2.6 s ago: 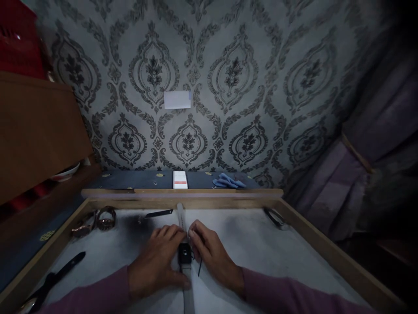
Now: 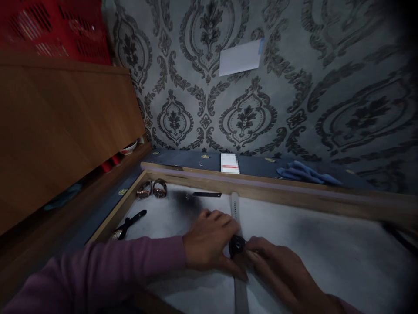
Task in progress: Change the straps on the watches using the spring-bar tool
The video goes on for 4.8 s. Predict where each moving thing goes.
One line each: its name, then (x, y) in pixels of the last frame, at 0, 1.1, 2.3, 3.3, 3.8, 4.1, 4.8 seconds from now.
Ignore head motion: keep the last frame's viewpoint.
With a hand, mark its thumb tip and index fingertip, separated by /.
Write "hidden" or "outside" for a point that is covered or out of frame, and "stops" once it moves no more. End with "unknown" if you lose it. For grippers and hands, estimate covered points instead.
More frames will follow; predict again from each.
right hand: (251, 254)/(246, 259) (250, 226)/(252, 236) (252, 218)/(255, 229) (248, 227)/(250, 239) stops

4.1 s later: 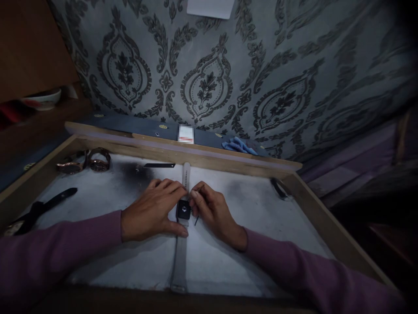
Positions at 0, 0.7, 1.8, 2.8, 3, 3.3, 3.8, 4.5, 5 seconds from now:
thin metal spring-bar tool: (197, 218) (196, 219) (196, 217) (197, 218) (197, 218) (196, 219) (197, 218) (198, 216) (195, 197)
left hand: (192, 234)/(188, 204) (191, 234)/(186, 205) (187, 238)/(189, 199) (189, 236)/(188, 205) (190, 237)/(188, 205) (189, 238)/(187, 206) (188, 237)/(187, 204) (190, 233)/(190, 197) (185, 196)/(186, 183)

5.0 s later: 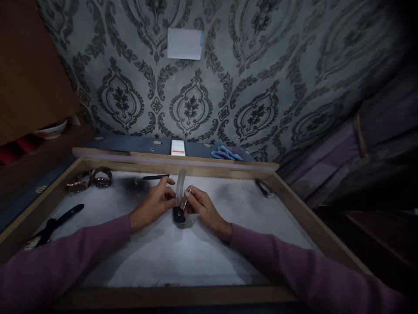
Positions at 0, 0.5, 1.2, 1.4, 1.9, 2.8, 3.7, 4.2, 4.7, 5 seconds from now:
thin metal spring-bar tool: (186, 201) (189, 203) (189, 207) (190, 209) (188, 210) (192, 217) (194, 209) (192, 211) stops
left hand: (178, 201)/(178, 190) (181, 195)/(176, 199) (183, 194)/(175, 198) (182, 194)/(176, 195) unknown
right hand: (182, 190)/(185, 202) (177, 206)/(183, 209) (176, 211)/(183, 219) (176, 213)/(183, 220) (175, 212)/(186, 221) (184, 208)/(190, 215) (194, 186)/(192, 199) (191, 191)/(192, 199) (192, 192)/(192, 199) (189, 195)/(191, 200)

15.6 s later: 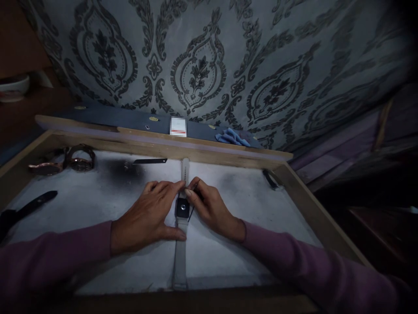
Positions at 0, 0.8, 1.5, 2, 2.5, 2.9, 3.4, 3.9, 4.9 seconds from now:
thin metal spring-bar tool: (191, 213) (191, 213) (191, 213) (192, 213) (191, 212) (192, 212) (192, 213) (192, 212) (194, 192)
left hand: (187, 238)/(189, 184) (186, 237)/(188, 184) (186, 238)/(189, 184) (187, 238)/(189, 185) (188, 239)/(190, 184) (187, 238)/(190, 185) (187, 238)/(189, 185) (187, 236)/(190, 184) (181, 199)/(180, 176)

